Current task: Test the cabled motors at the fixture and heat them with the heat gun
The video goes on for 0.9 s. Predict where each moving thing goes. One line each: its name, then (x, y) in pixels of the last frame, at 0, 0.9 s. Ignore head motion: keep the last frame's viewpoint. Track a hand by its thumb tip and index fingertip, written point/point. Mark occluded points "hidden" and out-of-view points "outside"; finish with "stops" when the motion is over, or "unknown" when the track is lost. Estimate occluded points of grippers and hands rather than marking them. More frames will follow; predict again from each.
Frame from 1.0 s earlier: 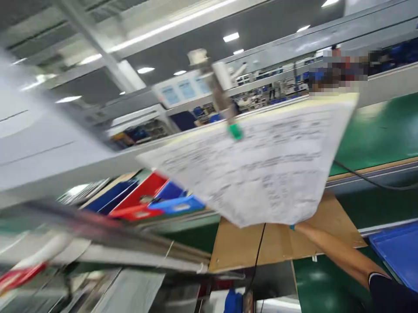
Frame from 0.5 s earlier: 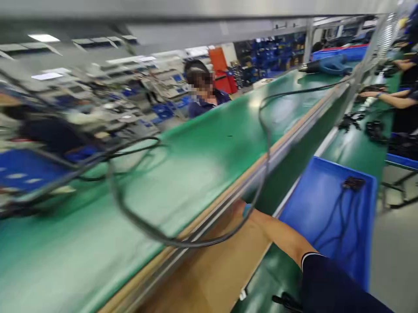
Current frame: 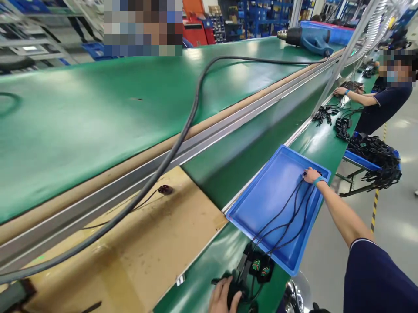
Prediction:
left hand: (238, 288)/(235, 277) (228, 286)/(229, 290)
right hand: (306, 175)/(305, 173) (311, 179)/(309, 181)

